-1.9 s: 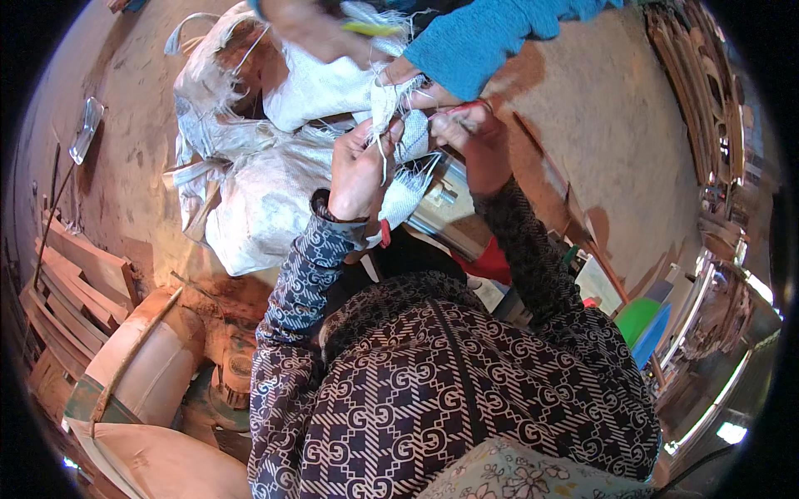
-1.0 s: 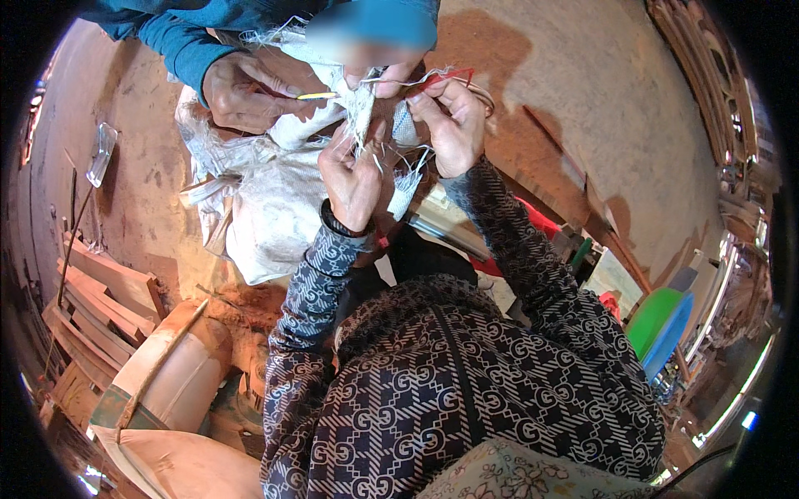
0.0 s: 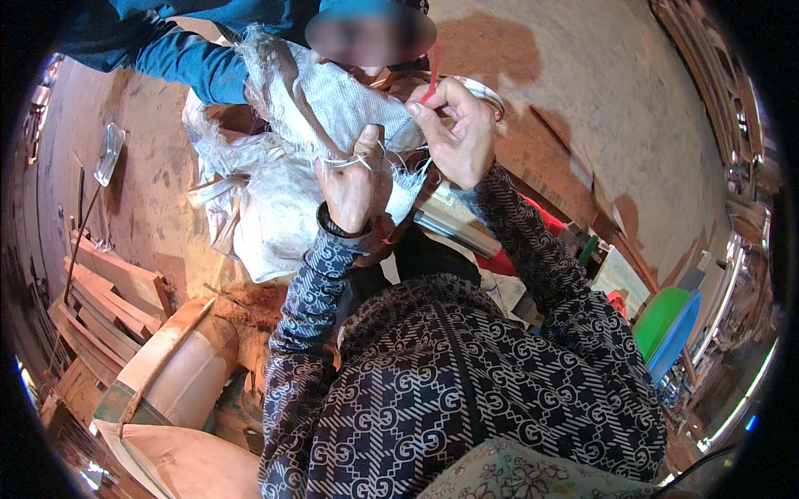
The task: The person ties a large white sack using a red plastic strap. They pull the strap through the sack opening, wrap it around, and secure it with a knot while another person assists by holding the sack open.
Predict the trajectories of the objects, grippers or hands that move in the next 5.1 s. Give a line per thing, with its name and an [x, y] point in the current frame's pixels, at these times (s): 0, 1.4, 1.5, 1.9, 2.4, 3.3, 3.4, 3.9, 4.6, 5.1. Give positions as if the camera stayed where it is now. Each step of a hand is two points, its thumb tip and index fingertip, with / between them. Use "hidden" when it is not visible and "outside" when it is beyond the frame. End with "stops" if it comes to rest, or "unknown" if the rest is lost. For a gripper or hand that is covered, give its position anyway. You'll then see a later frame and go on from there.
red plastic strap: [431, 85] [467, 96] [465, 87] [444, 80] [479, 100] [443, 106] [458, 112] [426, 99] [457, 112] [440, 131]
large white woven sack: [297, 156] [318, 149] [316, 150] [298, 162] [305, 146] [308, 156] [311, 155] [301, 154] stops
left hand: [375, 131]/[375, 137] [401, 135]/[386, 114] [391, 130]/[377, 109] [378, 129]/[364, 111] [390, 124]/[386, 110] [394, 112]/[373, 87] [394, 111]/[371, 88] [356, 112]/[352, 101] [366, 121]/[360, 118] [383, 134]/[377, 118]
right hand: [409, 104]/[423, 110] [461, 128]/[456, 120] [447, 126]/[440, 112] [423, 114]/[426, 110] [445, 119]/[444, 114] [479, 115]/[477, 124] [568, 114]/[557, 126] [498, 130]/[509, 102] [481, 100]/[482, 102] [485, 118]/[483, 144]

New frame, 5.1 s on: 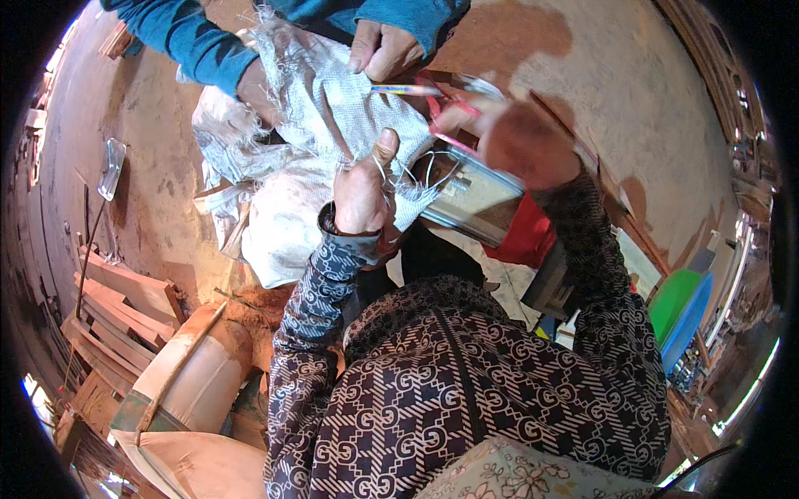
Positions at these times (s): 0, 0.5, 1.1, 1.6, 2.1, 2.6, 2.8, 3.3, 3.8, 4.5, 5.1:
red plastic strap: [443, 125] [453, 123] [468, 130] [499, 124] [410, 100] [461, 67] [467, 58] [359, 109] [340, 189] [338, 234] [314, 232]
large white woven sack: [302, 156] [299, 160] [295, 164] [296, 151] [279, 143] [287, 140] [293, 142] [318, 108] stops
left hand: [385, 133]/[378, 116] [379, 133]/[321, 107] [367, 137]/[352, 112] [359, 127]/[366, 121] [335, 114]/[342, 113] [346, 109]/[356, 120] [341, 126]/[349, 125] [353, 193]/[345, 196] [307, 270]/[312, 282] [304, 322]/[304, 333] [279, 295]/[272, 307]
right hand: [489, 108]/[490, 136] [551, 116]/[511, 136] [615, 125]/[572, 121] [706, 180]/[703, 169] [412, 108]/[415, 61] [612, 77]/[594, 99] [644, 76]/[616, 96] [551, 81]/[525, 95] [526, 78]/[520, 64] [386, 169]/[366, 149] [355, 195]/[323, 164]

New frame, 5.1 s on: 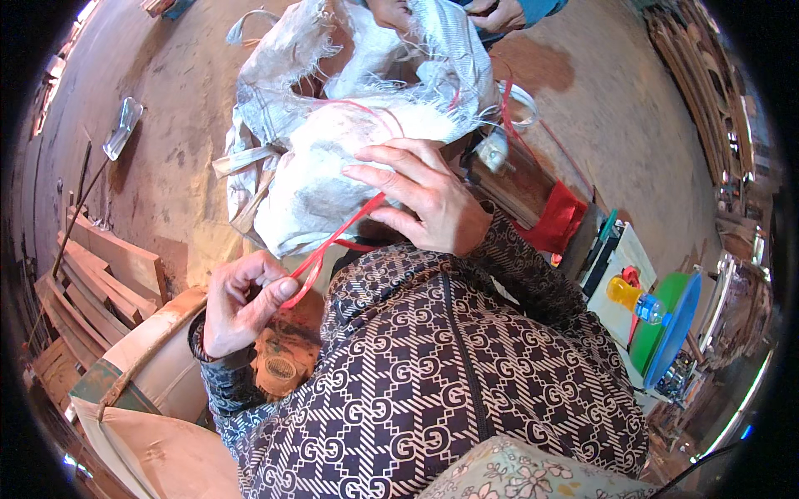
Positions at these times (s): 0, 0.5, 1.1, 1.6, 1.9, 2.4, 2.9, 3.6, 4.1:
red plastic strap: [343, 228] [362, 209] [384, 212] [356, 204] [309, 191] [397, 238] [355, 220] [382, 290] [388, 65]
left hand: [294, 285]/[283, 297] [327, 211]/[335, 223] [382, 177]/[397, 176] [286, 171]/[298, 168] [214, 304]/[215, 303] [358, 445]/[356, 445] [372, 301]/[373, 291] [304, 428]/[303, 434] [325, 458]/[320, 466]
right hand: [390, 200]/[367, 162] [400, 201]/[401, 194] [400, 210]/[402, 205] [405, 189]/[406, 182] [421, 121]/[425, 126] [445, 42]/[429, 48] [363, 181]/[349, 154] [423, 223]/[430, 216] [395, 46]/[400, 60]

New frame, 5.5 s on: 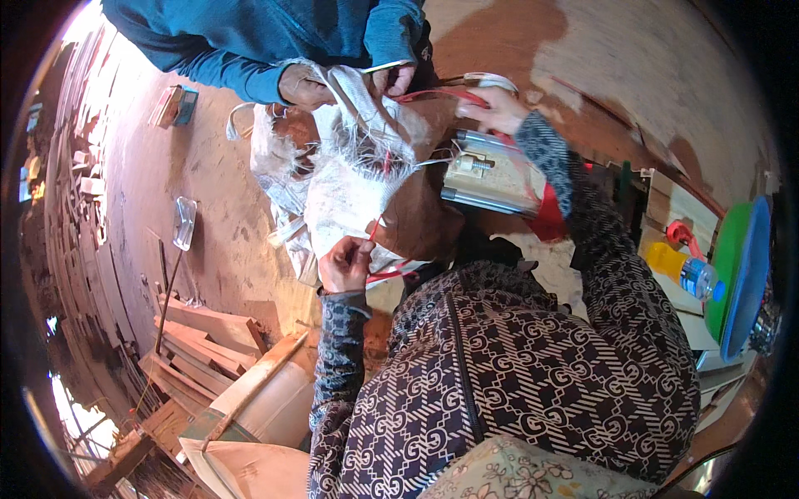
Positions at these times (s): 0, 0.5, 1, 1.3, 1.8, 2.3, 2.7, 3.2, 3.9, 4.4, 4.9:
red plastic strap: [431, 95] [361, 189] [351, 220] [330, 223] [368, 162] [327, 154] [357, 171] [350, 167] [335, 164] [310, 182] [330, 176]
left hand: [369, 244]/[368, 249] [338, 318]/[339, 321] [366, 381]/[362, 379] [347, 328]/[339, 319] [353, 265]/[344, 261] [350, 263]/[360, 262] [337, 268]/[350, 267] [337, 273]/[348, 273] [333, 275]/[345, 274] stops
right hand: [460, 111]/[459, 111] [490, 136]/[480, 129] [348, 213]/[343, 210] [367, 212]/[359, 205] [462, 187]/[459, 185] [338, 156]/[334, 144] [451, 190]/[447, 195] [484, 170]/[484, 162] [439, 145]/[433, 153] [339, 183]/[323, 172] [354, 181]/[354, 176]

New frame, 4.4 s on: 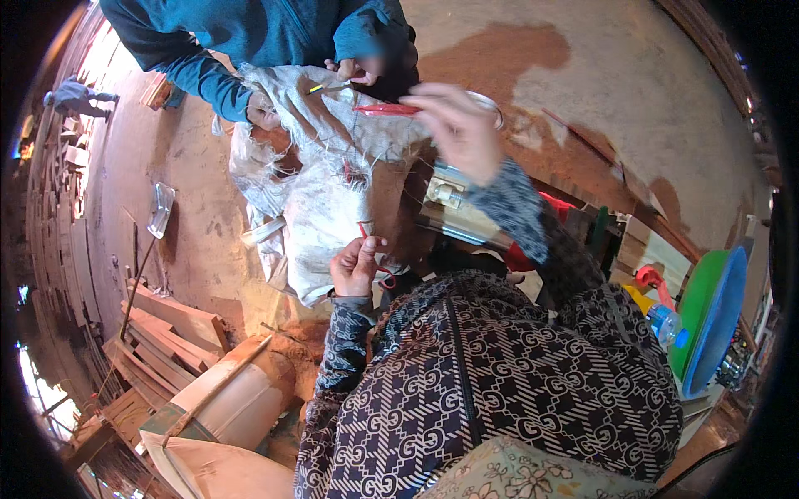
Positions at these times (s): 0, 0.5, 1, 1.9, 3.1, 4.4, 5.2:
red plastic strap: [387, 110] [406, 115] [383, 207] [352, 203] [357, 182] [358, 174] [354, 184]
left hand: [370, 238]/[382, 244] [367, 242]/[376, 245] [373, 189]/[388, 197] [344, 209]/[343, 216] [354, 203]/[359, 206] [346, 180]/[358, 191] [337, 200]/[333, 184]
right hand: [431, 113]/[418, 95] [435, 126]/[432, 124] [411, 286]/[404, 280] [373, 216]/[370, 209] [366, 204]/[352, 186] [371, 192]/[367, 179] [395, 144]/[388, 144]

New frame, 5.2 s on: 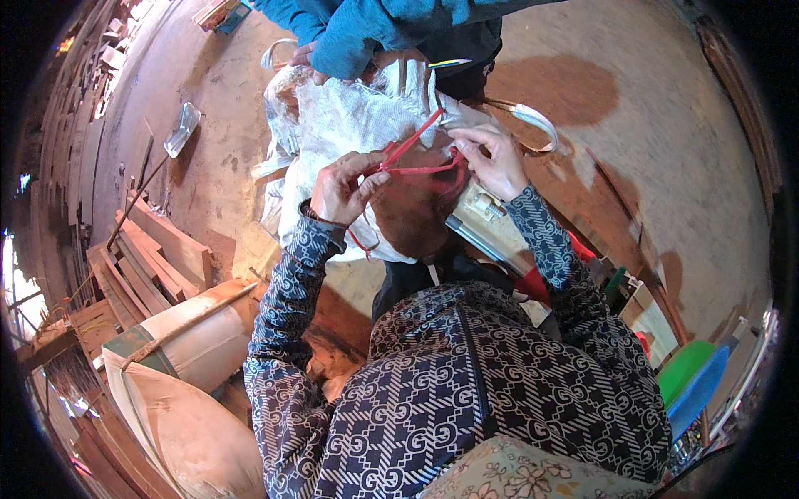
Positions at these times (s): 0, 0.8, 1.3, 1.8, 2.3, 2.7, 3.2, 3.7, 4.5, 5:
red plastic strap: [406, 166] [430, 191] [433, 221] [377, 162] [467, 219] [458, 158] [423, 188] [379, 216] [402, 233] [428, 235]
large white woven sack: [362, 150] [362, 150] [362, 150] [362, 150] [362, 150] [362, 150] [362, 150] [362, 150] [432, 159] [434, 151]
left hand: [386, 176]/[385, 159] [394, 194]/[398, 186] [275, 198]/[275, 203] [220, 180]/[226, 191] [420, 204]/[420, 206] [241, 134]/[261, 152] [205, 54]/[229, 68] [411, 107]/[418, 103] [407, 108]/[411, 120] [466, 112]/[476, 119]
right hand: [458, 140]/[450, 137] [521, 137]/[506, 137] [618, 211]/[610, 216] [642, 288]/[652, 279] [493, 223]/[484, 232] [560, 191]/[549, 210] [511, 229]/[506, 243] [546, 191]/[539, 186] [530, 157]/[541, 142] [554, 168]/[552, 162]

